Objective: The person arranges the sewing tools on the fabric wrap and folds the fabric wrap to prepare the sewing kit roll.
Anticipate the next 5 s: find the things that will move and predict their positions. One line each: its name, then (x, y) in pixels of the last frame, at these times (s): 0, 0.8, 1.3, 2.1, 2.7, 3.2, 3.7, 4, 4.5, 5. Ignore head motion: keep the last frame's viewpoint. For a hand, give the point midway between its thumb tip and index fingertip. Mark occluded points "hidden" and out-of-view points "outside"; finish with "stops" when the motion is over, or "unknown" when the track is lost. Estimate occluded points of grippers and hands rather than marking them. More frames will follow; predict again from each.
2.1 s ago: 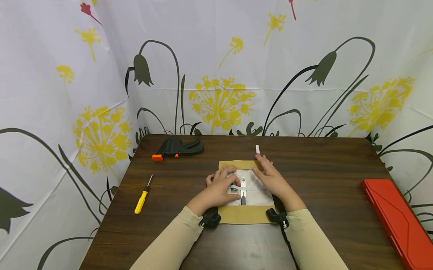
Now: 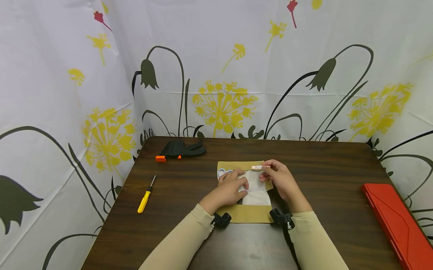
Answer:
small white and pink sewing tool: (258, 167) (255, 171) (251, 176) (251, 180) (250, 183) (249, 185) (247, 188) (247, 190) (251, 183) (253, 184)
left hand: (239, 190) (239, 185) (238, 186) (238, 185) (238, 184) (238, 183) (237, 183) (238, 183) (226, 169) (221, 167)
right hand: (253, 165) (249, 166) (246, 173) (244, 177) (242, 179) (243, 178) (240, 180) (239, 181) (223, 196) (223, 209)

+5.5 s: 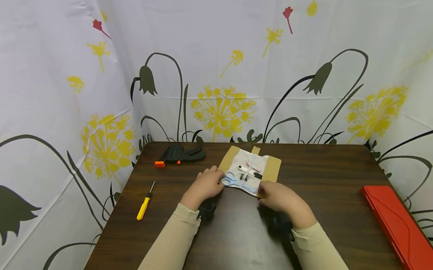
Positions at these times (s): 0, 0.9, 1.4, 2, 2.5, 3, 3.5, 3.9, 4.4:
tan fabric wrap with white lining: (249, 172) (247, 169) (248, 169) (248, 169) (246, 167) (242, 171) (241, 175) (248, 187) (251, 194)
left hand: (216, 180) (222, 183) (222, 183) (220, 181) (219, 177) (226, 177) (227, 177) (227, 184) (231, 180)
right hand: (251, 198) (255, 191) (257, 187) (254, 186) (255, 181) (254, 181) (253, 185) (254, 193) (258, 190)

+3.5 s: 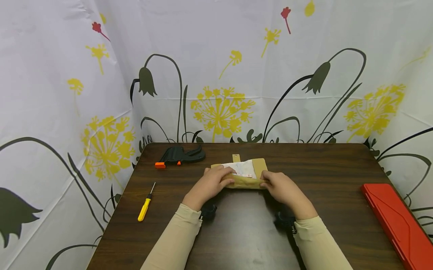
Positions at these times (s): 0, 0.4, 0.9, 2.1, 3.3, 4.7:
tan fabric wrap with white lining: (241, 175) (248, 187) (251, 193) (248, 190) stops
left hand: (227, 177) (228, 184) (232, 180) (235, 188) (238, 187) (238, 193)
right hand: (253, 185) (255, 193) (258, 190) (244, 179) (243, 175) (245, 178)

